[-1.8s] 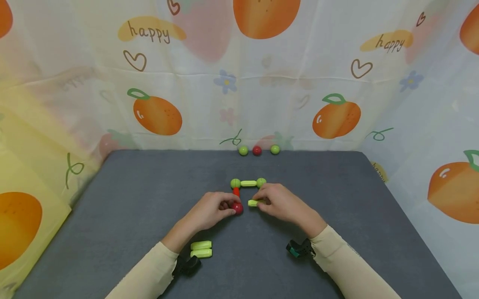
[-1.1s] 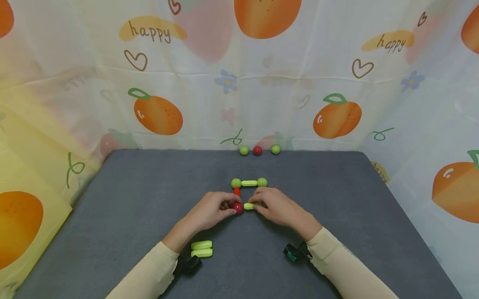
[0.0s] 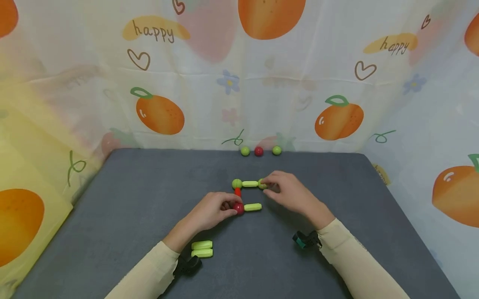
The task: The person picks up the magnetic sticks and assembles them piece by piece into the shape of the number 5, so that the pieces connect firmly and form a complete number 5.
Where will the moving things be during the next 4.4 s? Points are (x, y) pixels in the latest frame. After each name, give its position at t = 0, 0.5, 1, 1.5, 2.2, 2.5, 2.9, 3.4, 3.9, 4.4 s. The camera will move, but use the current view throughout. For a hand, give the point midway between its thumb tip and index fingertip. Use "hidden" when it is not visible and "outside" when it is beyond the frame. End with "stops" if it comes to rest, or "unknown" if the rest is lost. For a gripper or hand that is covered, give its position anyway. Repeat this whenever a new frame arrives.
green magnetic ball: (277, 150) (277, 150) (276, 150) (276, 152) (276, 153) (277, 154) (281, 167) (282, 182) (276, 191) (269, 201)
right hand: (257, 189) (275, 154) (270, 148) (269, 151) (269, 152) (271, 155) (276, 169) (278, 182) (271, 191) (263, 200)

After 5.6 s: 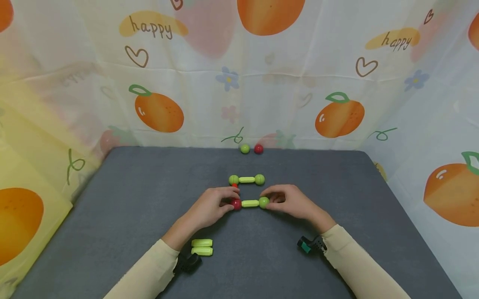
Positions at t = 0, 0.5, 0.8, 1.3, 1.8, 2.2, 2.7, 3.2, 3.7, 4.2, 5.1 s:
light green magnetic stick: (202, 251) (202, 251) (202, 251) (203, 257) (212, 263) (215, 264) (230, 251) (256, 229) (264, 218) stops
left hand: (233, 204) (209, 227) (200, 251) (201, 264) (208, 261) (214, 266) (230, 255) (254, 232) (262, 220) (264, 220) (262, 216)

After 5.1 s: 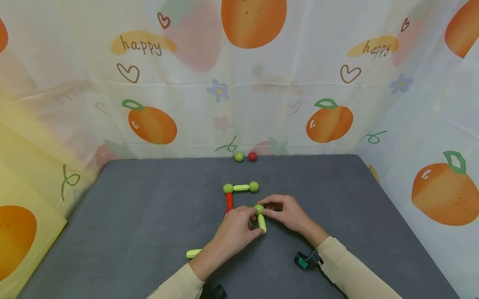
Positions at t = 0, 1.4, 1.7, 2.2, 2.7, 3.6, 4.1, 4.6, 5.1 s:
red magnetic ball: (252, 156) (252, 156) (252, 156) (256, 157) (256, 164) (251, 165) (244, 167) (242, 177) (244, 197)
left hand: (256, 223) (244, 158) (248, 158) (251, 159) (252, 164) (247, 165) (240, 167) (237, 177) (240, 197)

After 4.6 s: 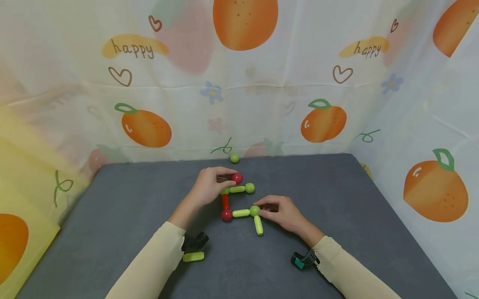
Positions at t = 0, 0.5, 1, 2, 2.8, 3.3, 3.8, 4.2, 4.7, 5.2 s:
red magnetic ball: (237, 179) (240, 199) (242, 212) (247, 228) (255, 240) (257, 244) stops
left hand: (233, 179) (235, 199) (237, 213) (243, 229) (250, 241) (252, 242) (257, 244) (258, 242) (259, 242) (236, 230)

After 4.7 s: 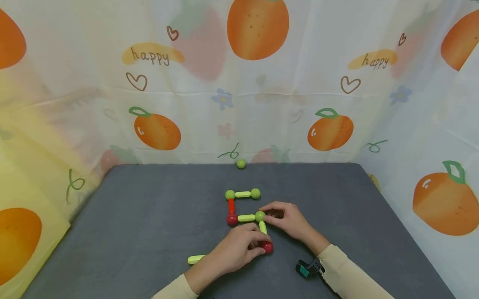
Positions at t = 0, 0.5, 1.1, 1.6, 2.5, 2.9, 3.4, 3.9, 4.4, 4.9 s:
light green magnetic stick: (197, 259) (197, 259) (197, 259) (196, 259) (209, 256) (225, 250) (233, 250) (240, 247) (247, 248) (250, 247)
left hand: (264, 246) (243, 234) (203, 252) (198, 260) (209, 258) (224, 252) (233, 251) (238, 249) (246, 249) (249, 249)
right hand: (257, 213) (259, 209) (269, 225) (262, 239) (260, 244) stops

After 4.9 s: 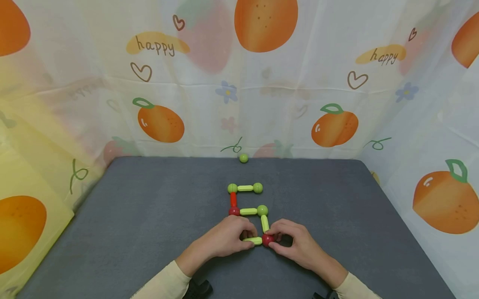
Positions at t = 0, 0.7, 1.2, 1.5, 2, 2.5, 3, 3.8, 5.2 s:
green magnetic ball: (243, 158) (243, 158) (243, 158) (243, 158) (243, 158) (243, 158) (243, 158) (246, 162) (240, 182)
left hand: (251, 243) (251, 243) (251, 242) (241, 219) (229, 177) (232, 161) (237, 160) (242, 163) (237, 183)

